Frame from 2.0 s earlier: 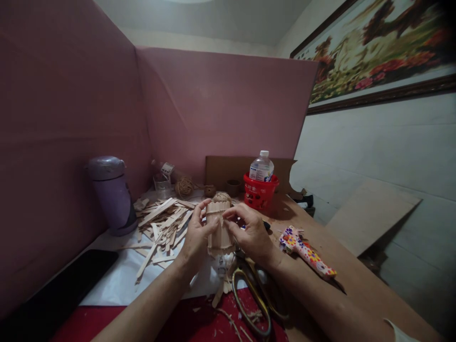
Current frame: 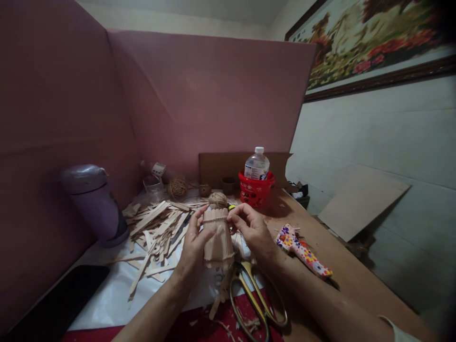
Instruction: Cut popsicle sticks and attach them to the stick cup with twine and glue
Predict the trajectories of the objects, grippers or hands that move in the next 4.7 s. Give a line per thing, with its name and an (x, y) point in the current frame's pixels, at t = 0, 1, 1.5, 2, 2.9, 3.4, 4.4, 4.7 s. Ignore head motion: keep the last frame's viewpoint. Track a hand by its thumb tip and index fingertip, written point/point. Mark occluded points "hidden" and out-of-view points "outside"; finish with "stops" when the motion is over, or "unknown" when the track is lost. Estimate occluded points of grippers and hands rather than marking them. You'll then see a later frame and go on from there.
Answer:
popsicle stick cup with twine: (217, 237) (219, 238) (218, 236) (213, 232) (205, 224) (213, 227) (233, 249) (233, 248)
left hand: (217, 225)/(207, 208) (218, 224)/(211, 207) (226, 229)/(209, 206) (220, 223)/(201, 202) (209, 215)/(202, 207) (215, 224)/(217, 214) (239, 253)/(243, 227) (240, 254)/(242, 228)
right hand: (230, 215)/(233, 220) (235, 209)/(238, 214) (262, 231)/(262, 234) (269, 236)/(266, 239) (289, 251)/(292, 241) unknown

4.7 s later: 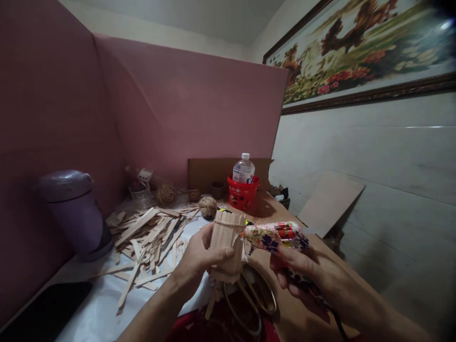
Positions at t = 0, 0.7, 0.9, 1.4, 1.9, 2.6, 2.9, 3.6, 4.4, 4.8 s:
popsicle stick cup with twine: (227, 245) (228, 245) (228, 246) (229, 246) (229, 246) (230, 249) (215, 229) (211, 224) (215, 230) (223, 239)
floral hot glue gun: (284, 244) (281, 246) (281, 245) (279, 245) (286, 237) (285, 223) (311, 203) (289, 241) (297, 247) hidden
left hand: (234, 250)/(235, 227) (235, 252)/(234, 226) (235, 251)/(234, 226) (235, 250)/(233, 226) (234, 251)/(235, 228) (235, 251)/(237, 226) (215, 228)/(217, 216) (210, 223)/(211, 208) (216, 228)/(217, 212) (226, 237)/(223, 218)
right hand: (276, 245)/(280, 279) (272, 248)/(278, 282) (272, 248)/(278, 282) (271, 247)/(276, 281) (283, 233)/(274, 256) (280, 219)/(266, 236) (303, 203)/(288, 205) (287, 233)/(284, 233) unknown

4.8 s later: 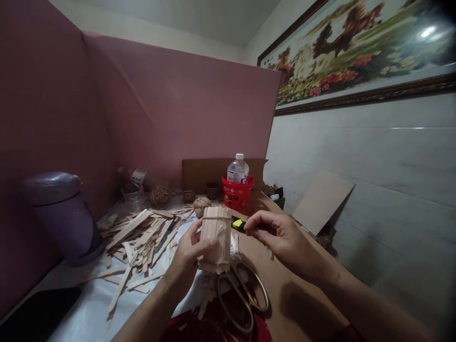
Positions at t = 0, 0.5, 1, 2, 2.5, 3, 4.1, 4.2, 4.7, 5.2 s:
popsicle stick cup with twine: (216, 239) (219, 244) stops
small cut popsicle stick piece: (242, 229) (233, 224) (232, 225) (234, 225) (231, 226) (228, 229) (229, 231) (229, 230) (227, 230) (226, 232)
left hand: (218, 237)/(216, 219) (223, 242)/(222, 221) (223, 242)/(221, 221) (223, 242)/(222, 221) (223, 244)/(221, 220) (223, 246)/(221, 219) (225, 247)/(221, 220) (224, 246)/(221, 220) (221, 243)/(221, 221) (223, 239)/(221, 220)
right hand: (249, 227)/(246, 232) (238, 226)/(236, 225) (234, 230)/(232, 226) (235, 225)/(236, 229) (237, 226)/(229, 227) (238, 228)/(227, 225) (237, 231)/(230, 233) (239, 227)/(231, 231) (232, 231)/(228, 232) (232, 236)/(225, 233)

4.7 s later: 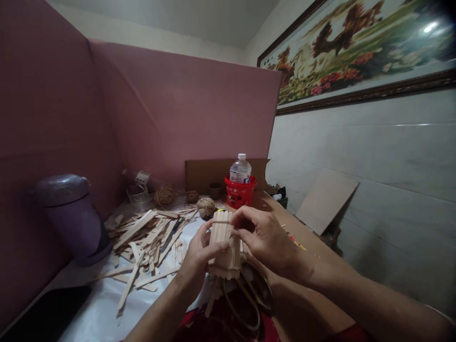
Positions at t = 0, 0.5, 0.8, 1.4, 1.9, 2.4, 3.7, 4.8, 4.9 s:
small cut popsicle stick piece: (232, 228) (231, 231) (229, 229) (228, 233) (230, 229) (228, 232) (228, 236) stops
right hand: (237, 229)/(233, 230) (237, 234)/(230, 231) (239, 231)/(229, 228) (232, 234)/(232, 239) (232, 229)/(228, 231) (231, 230)/(232, 240) (238, 238)/(232, 243) stops

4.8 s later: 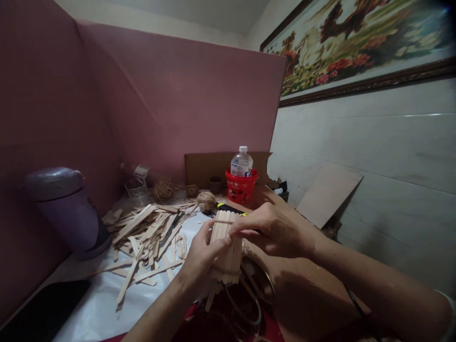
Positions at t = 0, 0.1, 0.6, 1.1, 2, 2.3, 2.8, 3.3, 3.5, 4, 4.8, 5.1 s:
left hand: (230, 235)/(228, 219) (231, 236)/(229, 219) (231, 237)/(229, 220) (231, 233)/(233, 220) (228, 230)/(216, 215) (228, 229)/(213, 212) (228, 230)/(214, 212) (227, 228)/(216, 215) (228, 228)/(215, 215) (228, 229)/(217, 215) (224, 227)/(222, 217) (229, 232)/(222, 217)
right hand: (242, 234)/(232, 240) (241, 235)/(233, 241) (245, 217)/(240, 215) (240, 230)/(239, 222) (236, 235)/(235, 241) (234, 234)/(233, 241) (236, 234)/(235, 240) (237, 230)/(232, 232) (233, 232)/(230, 235) (237, 232)/(235, 237) (269, 212)/(269, 220) (264, 237)/(244, 226)

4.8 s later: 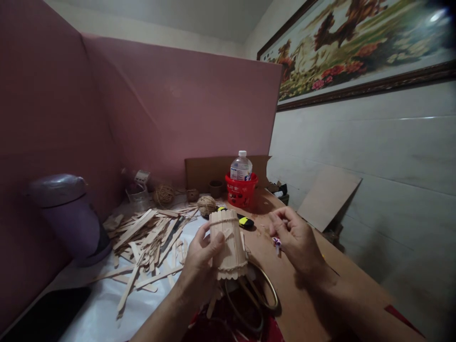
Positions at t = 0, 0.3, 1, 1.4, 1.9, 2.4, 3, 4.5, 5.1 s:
popsicle stick cup with twine: (228, 244) (230, 245) (230, 246) (230, 245) (224, 239) (229, 228) (231, 234) (227, 241) (227, 241)
left hand: (225, 232)/(223, 221) (230, 236)/(222, 221) (230, 238)/(222, 219) (230, 237)/(221, 219) (224, 234)/(219, 217) (178, 212)/(186, 217) (213, 225)/(210, 215) (226, 242)/(214, 215) (224, 240)/(214, 213)
right hand: (269, 215)/(269, 224) (264, 241)/(244, 229) (252, 247)/(236, 230) (251, 250)/(234, 232) (220, 257)/(222, 218) (226, 238)/(230, 209) (228, 253)/(232, 214) (229, 261)/(224, 219) (229, 258)/(224, 219)

